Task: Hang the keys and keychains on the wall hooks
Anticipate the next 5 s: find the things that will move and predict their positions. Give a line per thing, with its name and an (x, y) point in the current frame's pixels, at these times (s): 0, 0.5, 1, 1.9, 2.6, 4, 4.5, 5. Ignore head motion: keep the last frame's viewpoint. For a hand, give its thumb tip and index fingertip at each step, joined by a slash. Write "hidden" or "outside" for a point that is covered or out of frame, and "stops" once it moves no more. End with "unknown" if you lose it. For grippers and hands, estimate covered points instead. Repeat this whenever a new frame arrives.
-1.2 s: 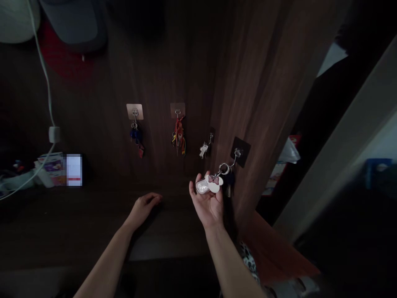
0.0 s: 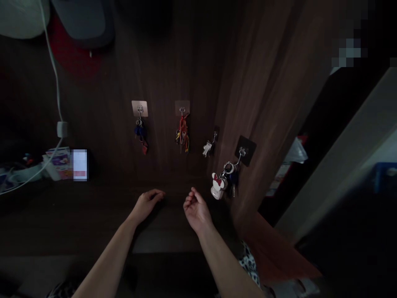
left hand: (163, 193)/(165, 196) (162, 192)/(164, 195) (162, 194)/(163, 202) (153, 213)/(156, 216) (139, 197)/(138, 167) (154, 195)/(155, 199) (143, 134)/(131, 127) (145, 128)/(141, 126)
right hand: (193, 190)/(194, 189) (165, 206)/(165, 207) (159, 219)/(157, 220) (165, 206)/(166, 210) (200, 187)/(195, 163) (185, 199)/(179, 195) (185, 203)/(178, 200) (182, 205)/(174, 201)

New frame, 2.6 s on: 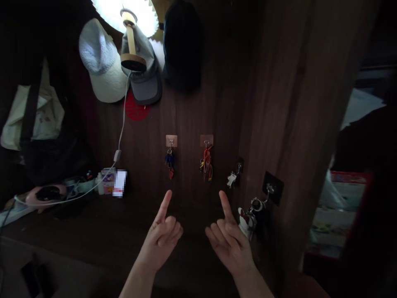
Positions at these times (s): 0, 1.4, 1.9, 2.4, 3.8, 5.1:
left hand: (171, 221)/(170, 193) (179, 223)/(178, 226) (173, 162)/(164, 156) (174, 156)/(171, 155) unknown
right hand: (225, 221)/(220, 195) (208, 234)/(202, 228) (208, 239)/(200, 234) (204, 241)/(196, 234) stops

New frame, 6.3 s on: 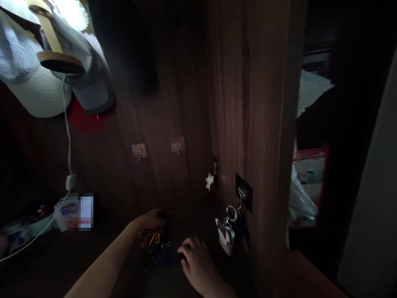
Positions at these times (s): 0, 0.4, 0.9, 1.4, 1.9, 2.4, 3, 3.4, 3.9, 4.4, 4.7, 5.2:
white Minnie Mouse keychain with car fob: (226, 233) (226, 233) (226, 233) (226, 233) (226, 233) (226, 233) (226, 233) (226, 233) (226, 233) (224, 231) (218, 228) (210, 235)
keys with yellow and multicolored cords: (152, 237) (141, 245) stops
small silver key bunch: (210, 180) (210, 180) (210, 178) (208, 176) (206, 169) (204, 168) (187, 208) (174, 243) stops
left hand: (163, 225)/(170, 217) (154, 216)/(154, 216) (217, 184)/(213, 176) (214, 184)/(212, 178) (204, 181)/(207, 174) (208, 175)/(211, 169) (189, 214)/(192, 210) (151, 223)/(153, 218) (133, 239)/(135, 234) (137, 242)/(140, 238) (139, 242)/(142, 239) (141, 243)/(144, 242)
right hand: (185, 261)/(178, 257) (185, 261)/(178, 256) (184, 261)/(178, 256) (185, 262)/(178, 255) (185, 262)/(178, 255) (184, 261)/(179, 256) (185, 262)/(178, 256) (186, 262)/(177, 260) (197, 265)/(189, 260) (229, 254)/(242, 229) (227, 226)/(226, 215) (219, 222)/(216, 210)

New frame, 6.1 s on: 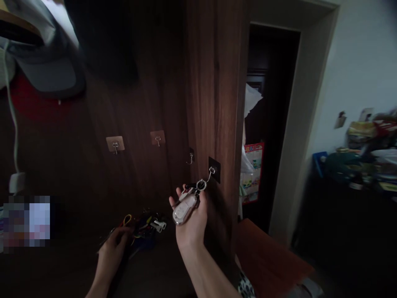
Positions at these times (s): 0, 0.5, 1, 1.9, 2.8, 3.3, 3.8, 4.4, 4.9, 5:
white Minnie Mouse keychain with car fob: (187, 204) (186, 198) (179, 179) (133, 233) stops
dark blue-headed keys on ring: (210, 195) (210, 195) (210, 195) (210, 195) (210, 199) (196, 185) (158, 216) (147, 239) stops
left hand: (128, 232)/(130, 233) (128, 233)/(131, 233) (128, 232)/(130, 233) (126, 233)/(129, 231) (125, 233)/(128, 232) (125, 233)/(128, 232) (124, 234)/(128, 232) (129, 231)/(131, 232) (134, 233)/(137, 237) (137, 234)/(141, 238)
right hand: (202, 193)/(192, 188) (195, 190)/(190, 189) (191, 174)/(182, 171) (144, 214)/(140, 218) (208, 201)/(205, 187) (200, 185)/(195, 174) (156, 210)/(155, 204) (164, 216)/(162, 218) (155, 230)/(152, 234) (154, 232)/(151, 236)

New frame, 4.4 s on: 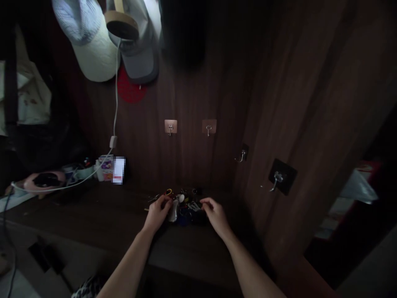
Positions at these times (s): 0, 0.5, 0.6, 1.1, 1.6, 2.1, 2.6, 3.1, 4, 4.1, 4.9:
key with orange-red lanyard: hidden hidden hidden hidden hidden hidden hidden hidden hidden (177, 201) (192, 209)
left hand: (171, 201)/(172, 203) (175, 205)/(176, 209) (177, 207)/(179, 212) (176, 204)/(177, 207) (166, 191)/(180, 213) (166, 197)/(176, 218) (167, 196)/(176, 219) (149, 197)/(148, 193) (167, 197)/(169, 195) (171, 199)/(173, 198) (184, 207)/(186, 206)
right hand: (202, 203)/(199, 204) (191, 211)/(188, 214) (190, 213)/(187, 215) (188, 225)/(185, 225) (238, 196)/(224, 215) (230, 198)/(220, 219) (221, 199)/(215, 221) (211, 205)/(208, 200) (206, 207)/(203, 200) (204, 208)/(200, 201) (201, 204)/(201, 207)

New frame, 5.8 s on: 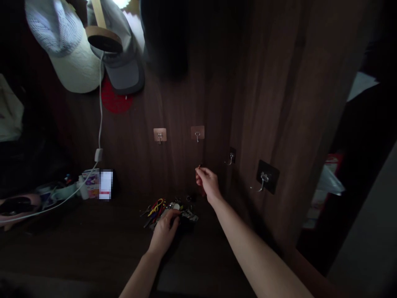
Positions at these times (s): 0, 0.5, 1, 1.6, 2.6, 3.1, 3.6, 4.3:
keys with yellow and multicolored cords: (156, 209) (156, 209) (156, 209) (156, 209) (158, 205) (157, 208) (171, 211) (180, 220)
key with orange-red lanyard: (201, 182) (197, 151) (197, 154) stops
left hand: (178, 218)/(181, 215) (175, 218)/(179, 214) (174, 219)/(178, 215) (175, 218)/(179, 214) (157, 214)/(157, 205) (155, 209)/(157, 207) (168, 211)/(168, 210) (176, 216)/(175, 218)
right hand: (197, 169)/(196, 172) (196, 136)/(197, 138) (196, 152)/(199, 152) (203, 176)/(205, 170) (191, 213)/(186, 212) (192, 211)/(186, 211) (169, 229)/(170, 220) (179, 211)/(177, 218)

